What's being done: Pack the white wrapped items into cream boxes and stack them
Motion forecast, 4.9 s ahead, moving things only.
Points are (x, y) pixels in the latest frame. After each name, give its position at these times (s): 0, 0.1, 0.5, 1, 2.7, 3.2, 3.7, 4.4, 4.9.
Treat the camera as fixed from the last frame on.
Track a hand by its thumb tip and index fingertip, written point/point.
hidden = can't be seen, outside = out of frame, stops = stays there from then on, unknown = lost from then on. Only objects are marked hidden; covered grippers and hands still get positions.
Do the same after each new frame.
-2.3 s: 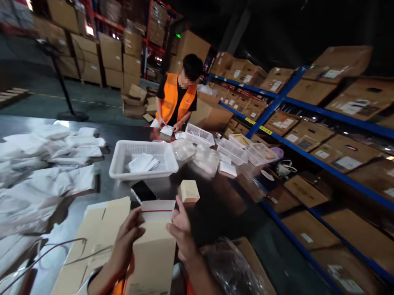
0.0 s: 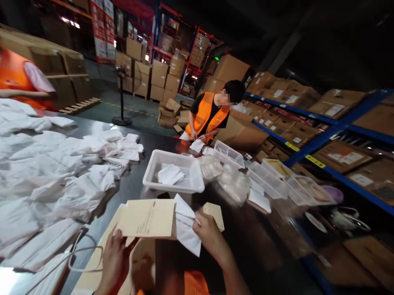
cream cardboard box: hidden hidden (160, 223) (171, 264) outside outside outside outside outside
white wrapped item: (187, 225) (188, 235) hidden hidden hidden hidden hidden hidden hidden
right hand: (195, 222)/(195, 228) (196, 233)/(196, 240) (202, 239)/(207, 219) (178, 275)/(176, 240) (246, 264)/(233, 257) (216, 259)/(215, 252) outside/(188, 263) outside outside

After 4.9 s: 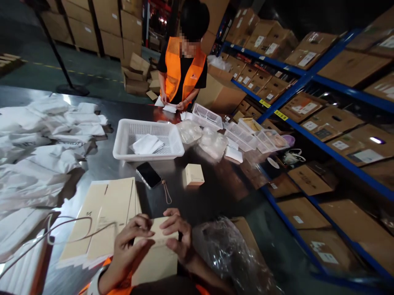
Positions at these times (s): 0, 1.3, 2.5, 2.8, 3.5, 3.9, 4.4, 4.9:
cream cardboard box: (158, 250) (203, 176) stops
cream cardboard box: (113, 213) (135, 194) (173, 217) (166, 208) (153, 211) (161, 225) (163, 224) (172, 240)
left hand: (148, 238)/(153, 237) (110, 198)/(114, 187) unknown
right hand: (166, 245)/(163, 238) (203, 163)/(202, 159) (181, 214)/(178, 212) (172, 197)/(179, 184) (170, 186)/(166, 175) (167, 195)/(157, 192) (238, 214)/(233, 213) (183, 214)/(187, 186)

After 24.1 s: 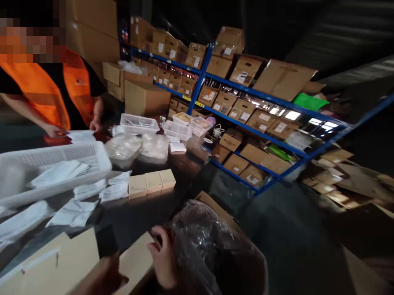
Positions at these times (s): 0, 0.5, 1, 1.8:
cream cardboard box: (134, 264) (151, 240) (153, 239) (160, 242)
right hand: (149, 251)/(154, 230) (162, 218)/(159, 214) (163, 209)/(166, 196) (163, 201)/(158, 204)

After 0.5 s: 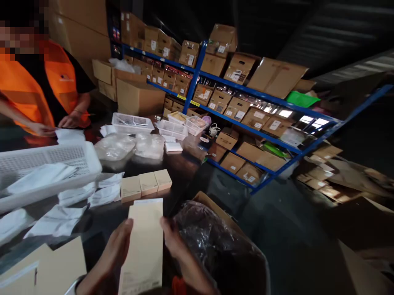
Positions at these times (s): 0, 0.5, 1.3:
cream cardboard box: (143, 246) (146, 244) (154, 247)
left hand: (137, 221)/(142, 222) (135, 223)/(136, 210) (148, 230)/(148, 213)
right hand: (156, 220)/(154, 215) (158, 211)/(161, 197) (157, 202)/(151, 205)

